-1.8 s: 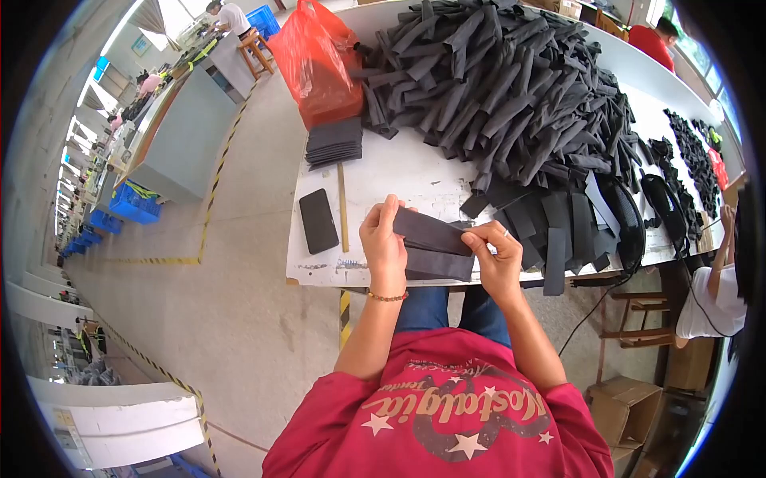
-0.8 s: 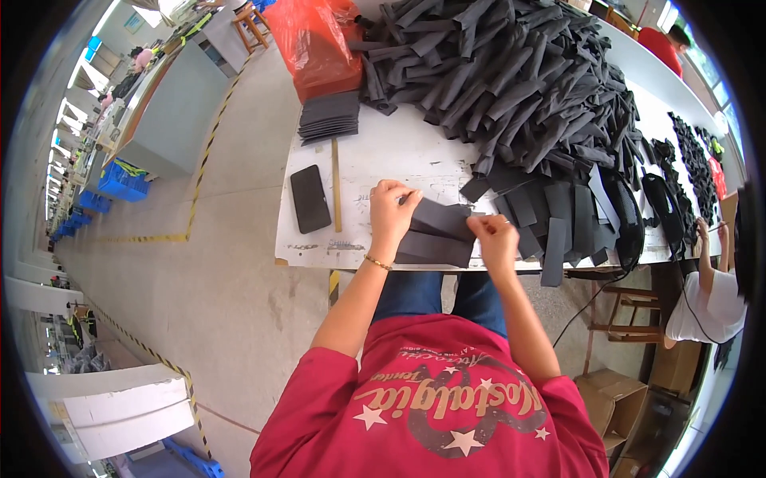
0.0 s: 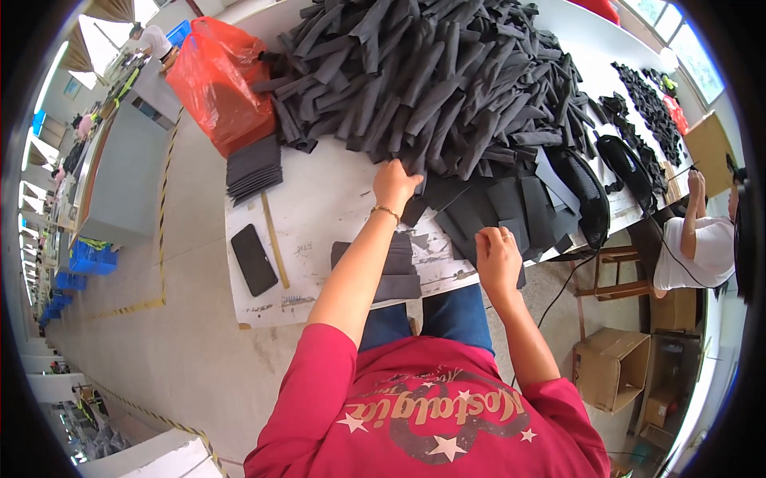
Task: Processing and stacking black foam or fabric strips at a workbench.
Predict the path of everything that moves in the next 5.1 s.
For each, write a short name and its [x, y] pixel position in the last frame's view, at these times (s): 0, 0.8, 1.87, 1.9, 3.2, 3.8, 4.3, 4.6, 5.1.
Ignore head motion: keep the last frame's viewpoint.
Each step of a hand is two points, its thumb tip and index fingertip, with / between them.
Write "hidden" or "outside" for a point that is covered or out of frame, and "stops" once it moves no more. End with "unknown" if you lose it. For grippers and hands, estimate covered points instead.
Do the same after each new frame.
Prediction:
dark gray fabric sleeve: [410, 161] [374, 211] [348, 225] [351, 224] [354, 227] [336, 244] [343, 244] [347, 249] [346, 251]
flat black insert strip: [515, 251] [515, 251] [488, 217] [483, 212] [403, 252] [394, 261] [400, 258] hidden hidden
left hand: [418, 176]/[406, 175] [368, 223]/[376, 225] [356, 221]/[360, 211] [356, 221]/[360, 212] [358, 224]/[360, 217] [367, 231]/[372, 212] [371, 228]/[387, 217] [372, 235]/[387, 223] [348, 239]/[368, 224]
right hand: [481, 236]/[486, 236] [401, 248]/[399, 247] [489, 235]/[501, 220] [482, 227]/[491, 214] [418, 262]/[413, 245] [390, 272]/[391, 241] [405, 275]/[412, 261] [410, 278]/[410, 263] [411, 273]/[416, 269]

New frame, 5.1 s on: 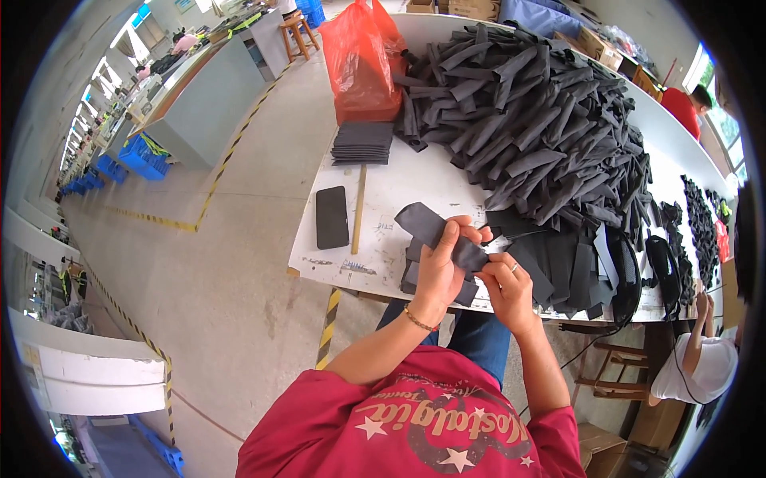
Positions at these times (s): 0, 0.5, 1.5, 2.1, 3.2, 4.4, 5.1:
dark gray fabric sleeve: [438, 235] [435, 238] [430, 231] [445, 240] [429, 235] [449, 263] [449, 263]
dark gray fabric sleeve: hidden hidden hidden hidden hidden [412, 132] [438, 200]
flat black insert strip: hidden hidden hidden hidden [530, 273] [514, 283] [495, 260]
left hand: [449, 224]/[467, 220] [451, 230]/[468, 228] [440, 220]/[460, 214] [421, 211]/[432, 207] [403, 207]/[410, 206] [409, 131]/[406, 133] [441, 196]/[444, 198]
right hand: [479, 276]/[487, 273] [473, 275]/[479, 271] [462, 269]/[470, 258] [484, 257]/[492, 251] [463, 246]/[469, 241] [512, 295]/[515, 283] [478, 268]/[492, 248]

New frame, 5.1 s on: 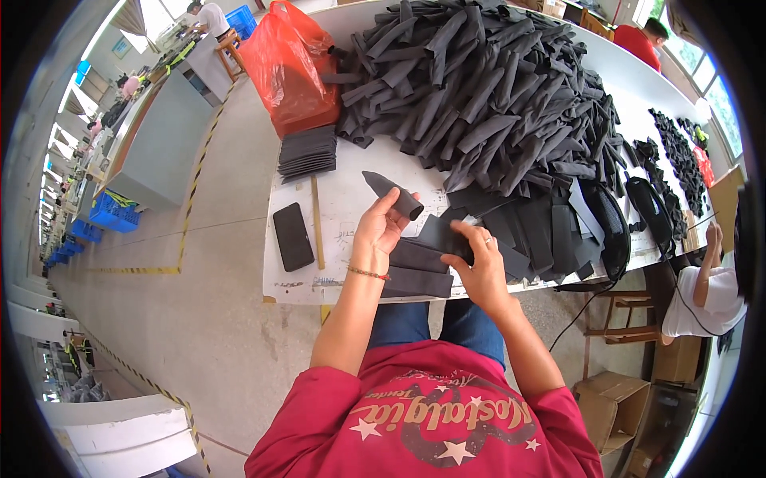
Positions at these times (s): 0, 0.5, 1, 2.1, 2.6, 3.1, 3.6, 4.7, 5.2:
dark gray fabric sleeve: [393, 195] [408, 204] [408, 205] [397, 230] [390, 231] [385, 229] [379, 227] [406, 260] [410, 278]
flat black insert strip: [462, 246] [452, 225] [454, 230] hidden hidden hidden hidden hidden hidden
left hand: [394, 189]/[399, 190] [411, 199]/[417, 196] [424, 207]/[416, 198] [404, 210]/[422, 203] [407, 218]/[427, 211] [389, 211]/[409, 201] [371, 209]/[392, 198] [360, 231]/[369, 229] [386, 262]/[369, 255]
right hand: [446, 257]/[456, 234] [464, 239]/[465, 224] [449, 241]/[454, 214] [444, 258]/[451, 252] [441, 257]/[446, 254] [433, 242]/[439, 243] [454, 229]/[447, 237] [448, 263]/[451, 262] [439, 277]/[456, 270]

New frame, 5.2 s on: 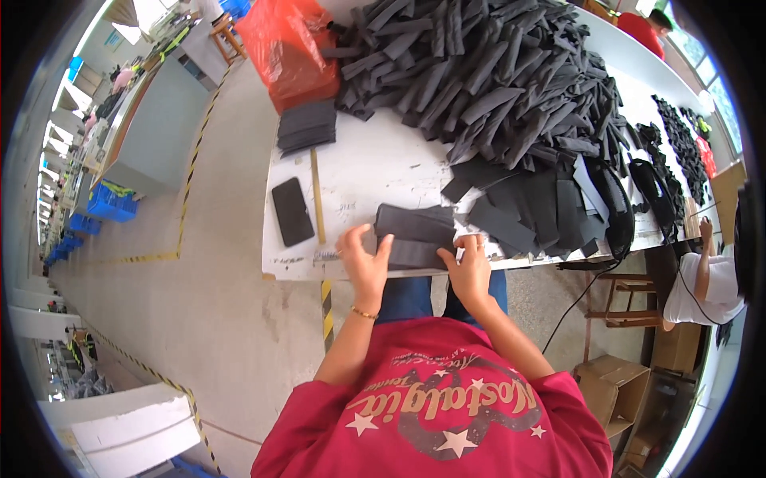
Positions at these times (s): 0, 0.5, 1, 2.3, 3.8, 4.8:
dark gray fabric sleeve: hidden [448, 131] [418, 151] [409, 192] [394, 205] [388, 202]
flat black insert strip: [502, 225] [502, 225] [502, 227] [461, 207] hidden hidden
left hand: [388, 236]/[370, 229] [457, 141]/[452, 138] [421, 153]/[417, 155] [422, 194]/[420, 180] [397, 186]/[416, 179] [408, 189]/[425, 184]
right hand: [443, 252]/[460, 244] [494, 243]/[498, 228] [512, 212]/[514, 204] [462, 218]/[461, 199] [447, 235]/[450, 229] [436, 231]/[437, 228]

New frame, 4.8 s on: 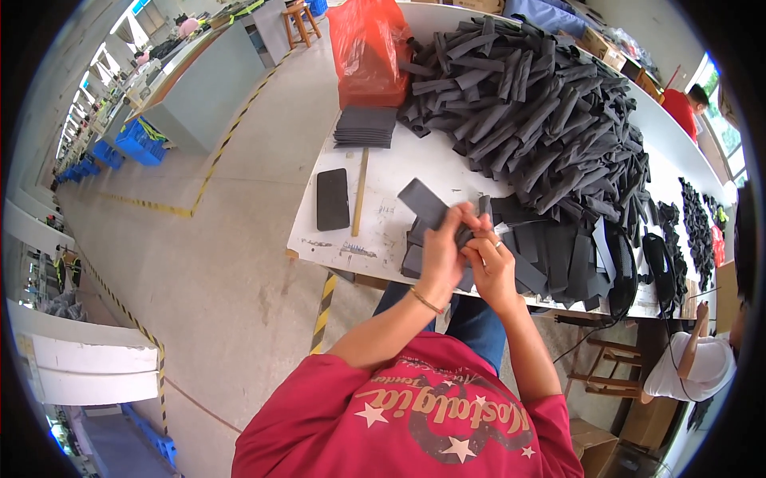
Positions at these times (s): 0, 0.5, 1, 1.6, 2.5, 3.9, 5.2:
dark gray fabric sleeve: [433, 213] [443, 220] [439, 218] [446, 209] [464, 220] [458, 236] [481, 249]
dark gray fabric sleeve: [485, 209] [485, 209] [485, 209] [485, 209] [485, 209] [485, 209] [447, 201]
flat black insert strip: hidden hidden hidden [525, 269] [525, 269] [525, 269] [509, 253]
left hand: [455, 206]/[469, 206] [439, 192]/[452, 191] [430, 186]/[443, 186] [413, 180]/[429, 174] [399, 187]/[411, 179] [426, 219]/[420, 213] [443, 193]/[443, 189]
right hand: [468, 249]/[470, 246] [471, 256]/[474, 254] [469, 258]/[471, 255] [466, 240]/[470, 239] [472, 253]/[475, 242] [471, 240]/[478, 238] [493, 262]/[512, 254]

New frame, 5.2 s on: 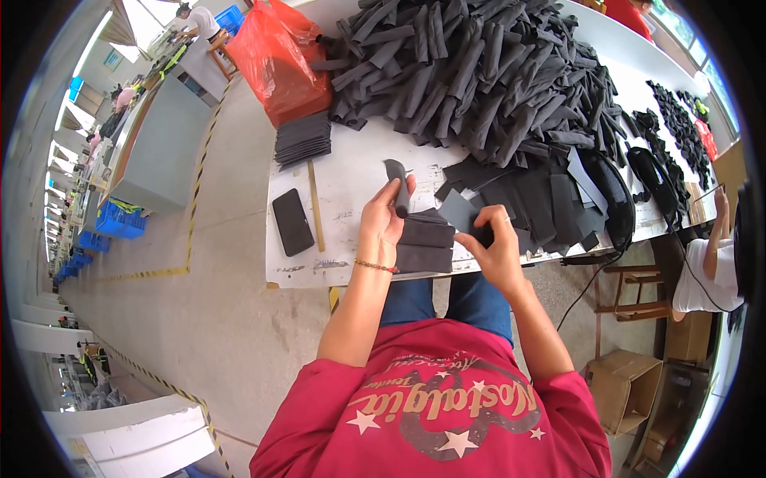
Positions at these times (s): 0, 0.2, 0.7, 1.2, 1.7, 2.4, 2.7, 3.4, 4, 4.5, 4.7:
dark gray fabric sleeve: [399, 188] [401, 187] [406, 189] [409, 193] [388, 201] [392, 204] [392, 204] [391, 209] [401, 228] [415, 258] [415, 261]
flat black insert strip: [475, 222] [468, 234] [451, 224] [461, 212] [441, 230] hidden hidden hidden hidden hidden hidden
left hand: [393, 180]/[394, 175] [394, 181]/[402, 179] [400, 183]/[408, 179] [412, 193]/[407, 181] [418, 197]/[439, 194] [387, 182]/[405, 173] [400, 190]/[419, 181] [391, 192]/[411, 175] [358, 207]/[368, 204] [379, 214]/[372, 211] [416, 149]/[410, 146]
right hand: [462, 236]/[480, 222] [454, 246]/[464, 225] [459, 237]/[459, 220] [462, 220]/[461, 203] [431, 241]/[435, 218] [448, 241]/[453, 235] [441, 236]/[448, 231] [437, 219]/[443, 221] [442, 221]/[438, 225] [452, 247]/[467, 238] [493, 242]/[500, 228]

